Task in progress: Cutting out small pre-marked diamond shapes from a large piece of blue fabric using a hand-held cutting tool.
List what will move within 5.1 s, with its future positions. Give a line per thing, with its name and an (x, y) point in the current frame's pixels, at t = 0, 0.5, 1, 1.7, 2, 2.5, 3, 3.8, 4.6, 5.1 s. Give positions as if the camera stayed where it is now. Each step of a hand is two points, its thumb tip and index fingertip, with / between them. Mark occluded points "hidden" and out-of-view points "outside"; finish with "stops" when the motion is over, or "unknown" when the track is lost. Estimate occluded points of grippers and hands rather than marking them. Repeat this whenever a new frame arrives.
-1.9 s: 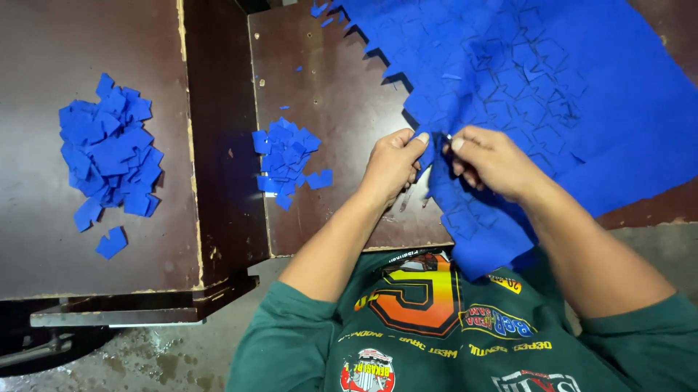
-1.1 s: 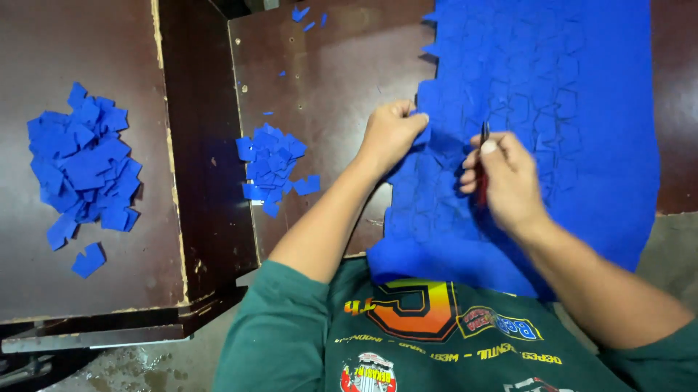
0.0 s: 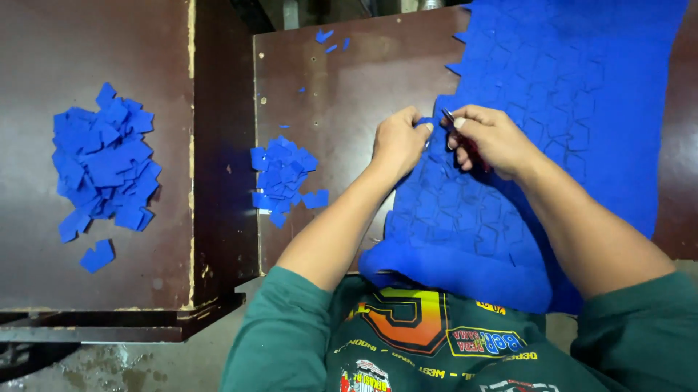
large blue fabric sheet: (534, 136) (529, 128) (527, 118) stops
red-handled thread snips: (465, 139) (455, 153) (446, 144) (444, 137) (444, 137) (444, 138) (444, 138) (437, 136) (434, 136) (444, 135)
left hand: (428, 127)/(426, 131) (414, 126)/(417, 122) (416, 127)/(418, 124) (416, 141)/(421, 129) (418, 145)/(425, 130) (416, 146)/(424, 131) (417, 145)/(424, 127) (418, 146)/(423, 130) (419, 148)/(423, 132) (409, 137)/(408, 121)
right hand: (455, 124)/(443, 124) (446, 142)/(440, 156) (445, 142)/(441, 154) (446, 139)/(443, 150) (446, 139)/(442, 150) (443, 138)/(442, 150) (444, 138)/(441, 150) (440, 137)/(435, 148) (434, 137)/(431, 146) (441, 130)/(433, 138)

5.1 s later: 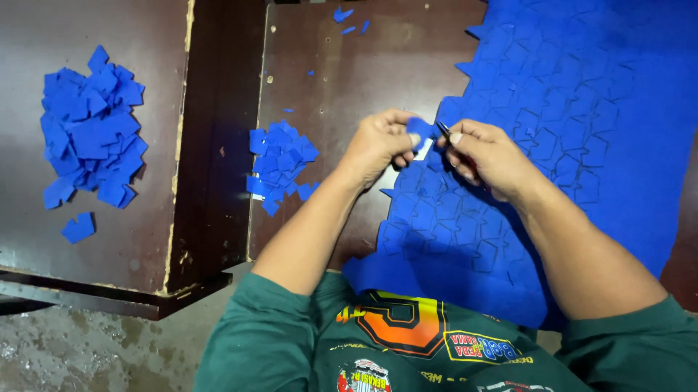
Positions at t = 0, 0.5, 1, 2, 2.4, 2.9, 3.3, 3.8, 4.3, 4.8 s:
large blue fabric sheet: (545, 136) (547, 155) (537, 155) (532, 136) (526, 111) (501, 121) (496, 123) (490, 131) (488, 127) (481, 126)
red-handled thread snips: (454, 145) (491, 159) (521, 83) (522, 94) (504, 115) (528, 114) (546, 124) (530, 158) (490, 165) (491, 170)
left hand: (417, 141)/(419, 123) (471, 105)/(474, 95) (449, 147)/(450, 145) (477, 120)/(475, 103) (468, 135)/(481, 83) (479, 124)/(472, 116) (460, 109)/(457, 106) (467, 126)/(475, 123) (471, 130)/(468, 131) (463, 137)/(468, 138)
right hand: (451, 139)/(442, 146) (483, 153)/(469, 149) (514, 98)/(541, 81) (515, 101)/(526, 101) (479, 130)/(485, 93) (492, 108)/(507, 94) (537, 116)/(528, 106) (524, 151)/(524, 125) (494, 158)/(480, 149) (496, 159)/(478, 152)

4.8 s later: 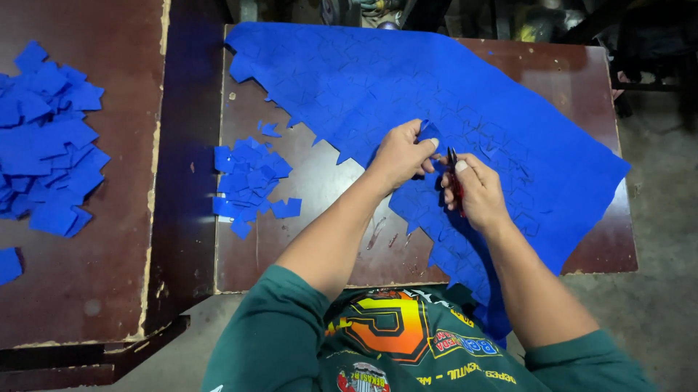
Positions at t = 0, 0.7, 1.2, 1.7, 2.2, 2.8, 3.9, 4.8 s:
left hand: (433, 146)/(436, 147) (433, 149)/(436, 151) (434, 149)/(438, 150) (435, 149)/(438, 152) (434, 148)/(437, 151) (433, 148)/(435, 150) (435, 152)/(437, 154) (442, 157)/(443, 160)

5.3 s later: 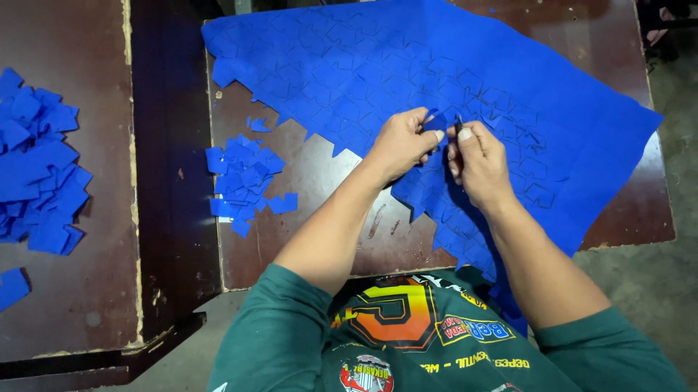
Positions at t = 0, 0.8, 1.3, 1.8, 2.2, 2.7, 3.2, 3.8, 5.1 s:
red-handled thread snips: (458, 139) (471, 154) (445, 149) (441, 137) (441, 136) (441, 134) (441, 134) (440, 135) (467, 144)
left hand: (434, 138)/(435, 139) (425, 127)/(431, 120) (423, 116)/(423, 114) (422, 118)/(427, 120) (425, 119)/(430, 124) (426, 118)/(432, 123) (426, 120)/(432, 122) (427, 118)/(431, 122) (425, 126)/(428, 115)
right hand: (464, 131)/(449, 134) (485, 126)/(464, 125) (451, 143)/(436, 139) (444, 134)/(431, 140) (446, 134)/(432, 138) (446, 133)/(432, 140) (444, 132)/(433, 141) (445, 133)/(434, 139) (463, 131)/(451, 124)

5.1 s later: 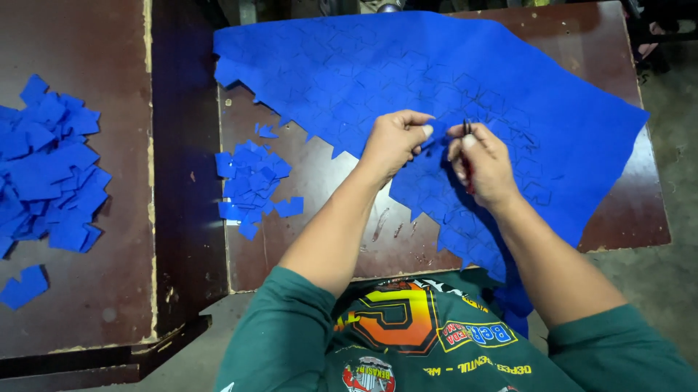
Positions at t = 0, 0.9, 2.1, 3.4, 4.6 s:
red-handled thread snips: (468, 150) (447, 148) (443, 143) (458, 157) (448, 146)
right hand: (464, 138)/(452, 131) (451, 147)/(438, 143) (446, 144)/(434, 141) (463, 144)/(453, 128) (454, 144)/(438, 145)

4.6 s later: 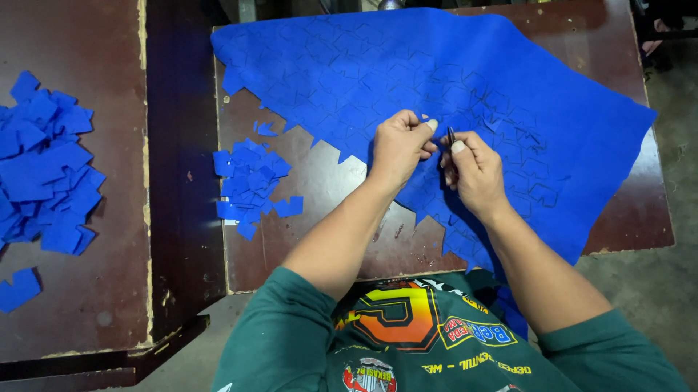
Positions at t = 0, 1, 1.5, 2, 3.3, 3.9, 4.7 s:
left hand: (433, 124)/(431, 130) (438, 134)/(438, 140) (439, 134)/(440, 140) (440, 135)/(441, 141) (432, 128)/(437, 118) (433, 128)/(433, 127) (435, 132)/(435, 132)

